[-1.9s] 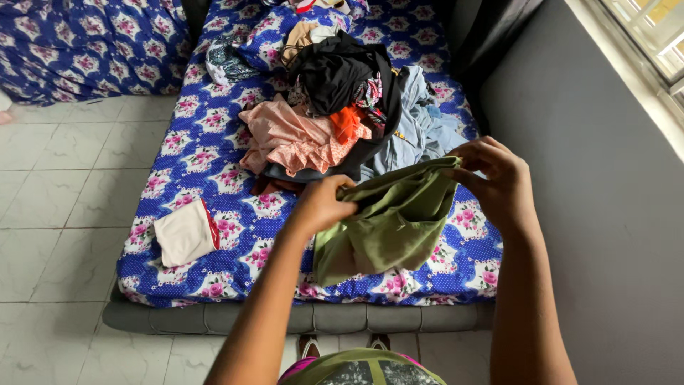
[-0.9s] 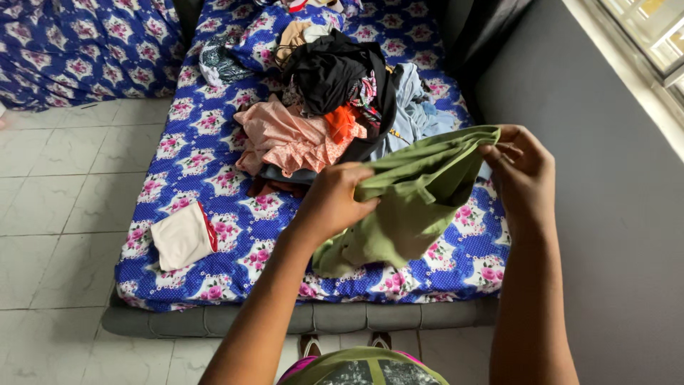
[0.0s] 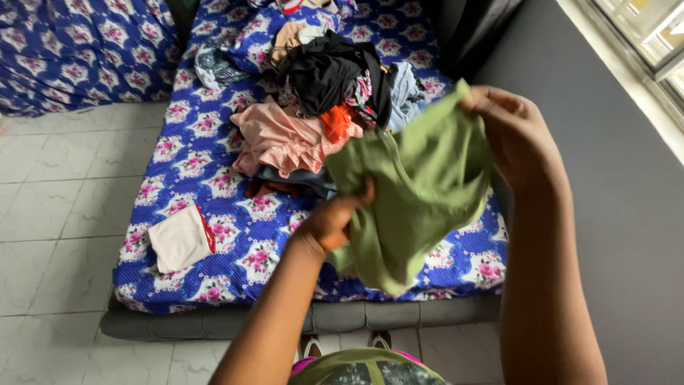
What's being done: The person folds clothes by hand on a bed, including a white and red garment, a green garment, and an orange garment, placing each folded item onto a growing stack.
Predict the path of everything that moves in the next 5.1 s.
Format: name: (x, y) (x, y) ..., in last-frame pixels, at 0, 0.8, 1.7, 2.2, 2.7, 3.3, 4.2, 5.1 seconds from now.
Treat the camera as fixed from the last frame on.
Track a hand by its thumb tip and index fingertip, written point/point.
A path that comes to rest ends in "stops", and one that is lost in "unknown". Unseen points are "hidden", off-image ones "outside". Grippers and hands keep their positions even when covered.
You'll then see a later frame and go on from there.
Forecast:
green garment: (411, 192) (390, 210) (382, 235) (376, 236) (373, 227) (385, 209) (369, 203) (374, 222)
left hand: (369, 185)/(386, 176) (329, 189)/(352, 187) (347, 193)/(351, 193) (333, 201)/(336, 196) (325, 203)/(326, 179) (317, 175)/(318, 163) (327, 195)/(332, 177) (336, 200)/(334, 186)
right hand: (470, 110)/(461, 106) (443, 153)/(435, 165) (435, 187)/(448, 171) (429, 197)/(444, 176) (423, 213)/(416, 186) (448, 168)/(447, 160) (421, 187)/(417, 171) (423, 192)/(420, 177)

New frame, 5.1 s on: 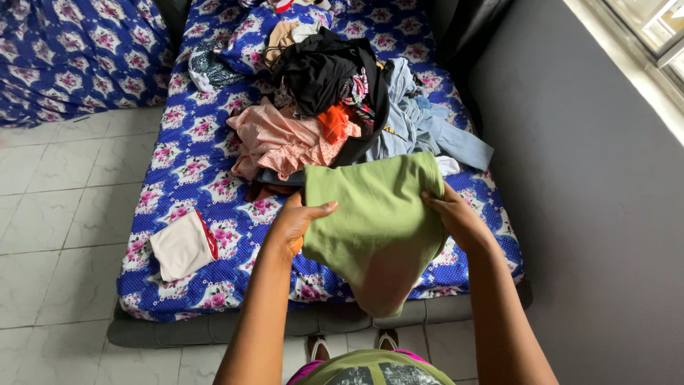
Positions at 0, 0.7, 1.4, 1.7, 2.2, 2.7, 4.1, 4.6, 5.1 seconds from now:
green garment: (374, 225) (375, 229) (370, 220) (368, 217) (367, 223) (374, 227) (397, 221) (379, 233) (370, 220)
left hand: (335, 205)/(332, 190) (328, 206)/(316, 176) (354, 200)/(347, 160) (336, 199)/(325, 159) (327, 203)/(313, 169) (326, 209)/(315, 189) (336, 203)/(353, 183) (336, 213)/(352, 183) (272, 200)/(319, 183)
right hand: (423, 192)/(420, 176) (424, 203)/(415, 188) (411, 210)/(396, 206) (417, 200)/(406, 199) (419, 193)/(411, 188) (424, 192)/(419, 184) (439, 221)/(445, 159) (448, 205)/(448, 170) (434, 182)/(434, 160)

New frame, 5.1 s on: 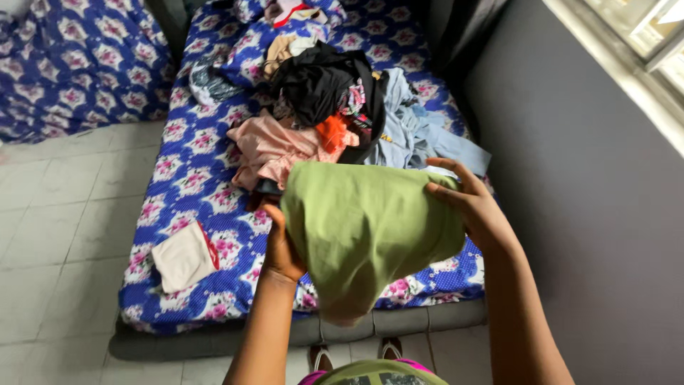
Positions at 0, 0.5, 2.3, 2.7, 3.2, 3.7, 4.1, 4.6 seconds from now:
green garment: (366, 225) (362, 220) (401, 231) (399, 216) (377, 228) (366, 244) (366, 233) (343, 232)
left hand: (269, 206)/(315, 189) (322, 214)/(325, 194) (302, 222)/(346, 216) (328, 218)/(339, 210) (315, 215)/(320, 204) (314, 214)/(298, 204) (320, 230)/(303, 184) (284, 184)/(269, 168)
right hand: (427, 186)/(427, 165) (421, 195)/(412, 185) (440, 177)/(435, 173) (486, 186)/(462, 184) (427, 202)/(428, 203) (417, 216)/(433, 184) (415, 251)/(397, 208) (388, 241)/(383, 219)

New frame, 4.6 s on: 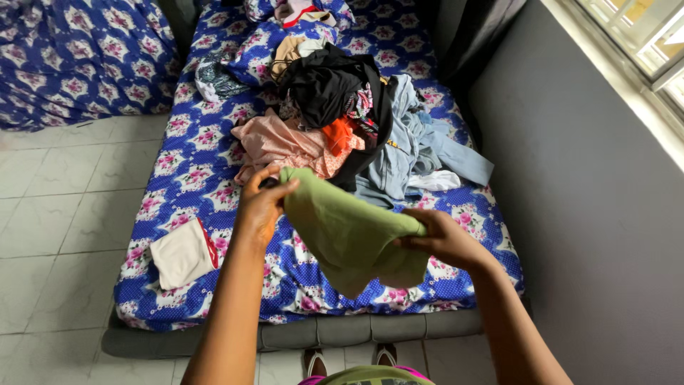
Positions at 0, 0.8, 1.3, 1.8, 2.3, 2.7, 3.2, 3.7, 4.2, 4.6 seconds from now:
green garment: (353, 235) (396, 264) (410, 256) (427, 234) (437, 235) (446, 231) (418, 235) (424, 216) stops
left hand: (295, 185)/(279, 168) (341, 240)/(367, 215) (394, 192)/(409, 179) (327, 190)/(334, 193) (362, 221)/(375, 210) (376, 231)/(391, 217) (352, 184)/(347, 180) (412, 247)/(408, 242) (406, 229)/(395, 224) (343, 181)/(334, 165)
right hand: (399, 245)/(394, 224) (418, 253)/(406, 219) (392, 255)/(397, 219) (403, 237)/(416, 205) (420, 231)/(434, 201) (420, 232)/(434, 201) (405, 239)/(419, 206) (398, 230)/(411, 196) (394, 217)/(407, 183) (403, 219)/(417, 185)

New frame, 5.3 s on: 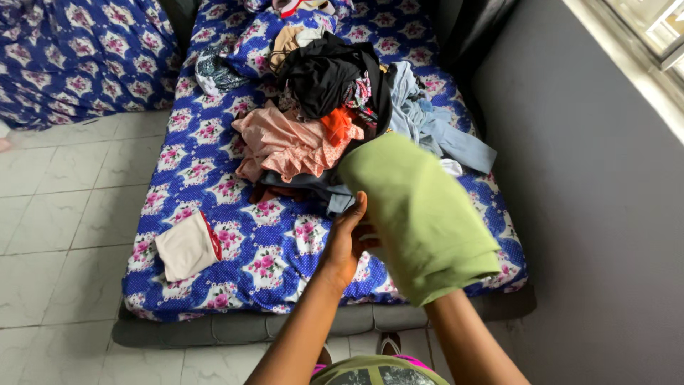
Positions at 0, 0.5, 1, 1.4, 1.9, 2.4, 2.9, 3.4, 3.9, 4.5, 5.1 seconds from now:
green garment: (421, 217) (399, 236) (362, 235) (417, 216) (438, 214) (431, 214) (432, 215) (389, 242) (307, 238) (215, 218) (188, 239)
left hand: (359, 199)/(371, 202) (350, 219)/(360, 211) (371, 203)/(362, 204) (462, 208)/(430, 183) (371, 192)/(373, 188) (356, 187)/(358, 198) (363, 197)/(355, 210) (334, 222)/(345, 213) (256, 231)/(273, 222) (194, 231)/(207, 224) (200, 265)/(203, 269)
right hand: (380, 229)/(393, 192) (374, 235)/(379, 200) (434, 198)/(422, 188) (446, 215)/(421, 201) (464, 205)/(437, 193) (459, 207)/(429, 198) (448, 201)/(417, 200) (399, 208)/(380, 224) (360, 208)/(332, 226) (251, 224)/(252, 215) (250, 261)/(254, 252)

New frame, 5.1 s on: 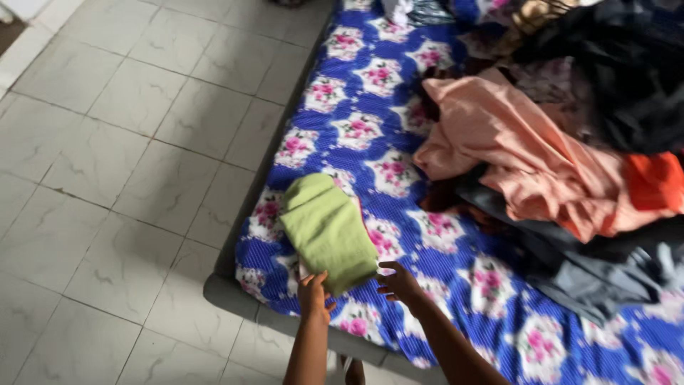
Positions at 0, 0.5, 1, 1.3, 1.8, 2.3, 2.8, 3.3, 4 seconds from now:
green garment: (328, 233) (330, 247) stops
orange garment: (654, 182) (654, 182) (654, 182) outside outside outside outside outside outside
left hand: (327, 265)/(322, 264) (443, 310)/(445, 309) (580, 324)/(579, 320) (635, 331)/(627, 325) (666, 317)/(649, 288) (635, 306)/(632, 298) (592, 316)/(578, 307) outside/(671, 267) outside
right hand: (381, 278)/(382, 262) (478, 319)/(466, 306) (587, 260)/(599, 238) (646, 258)/(625, 244) outside (638, 292)/(633, 266) (641, 304)/(644, 300) outside outside

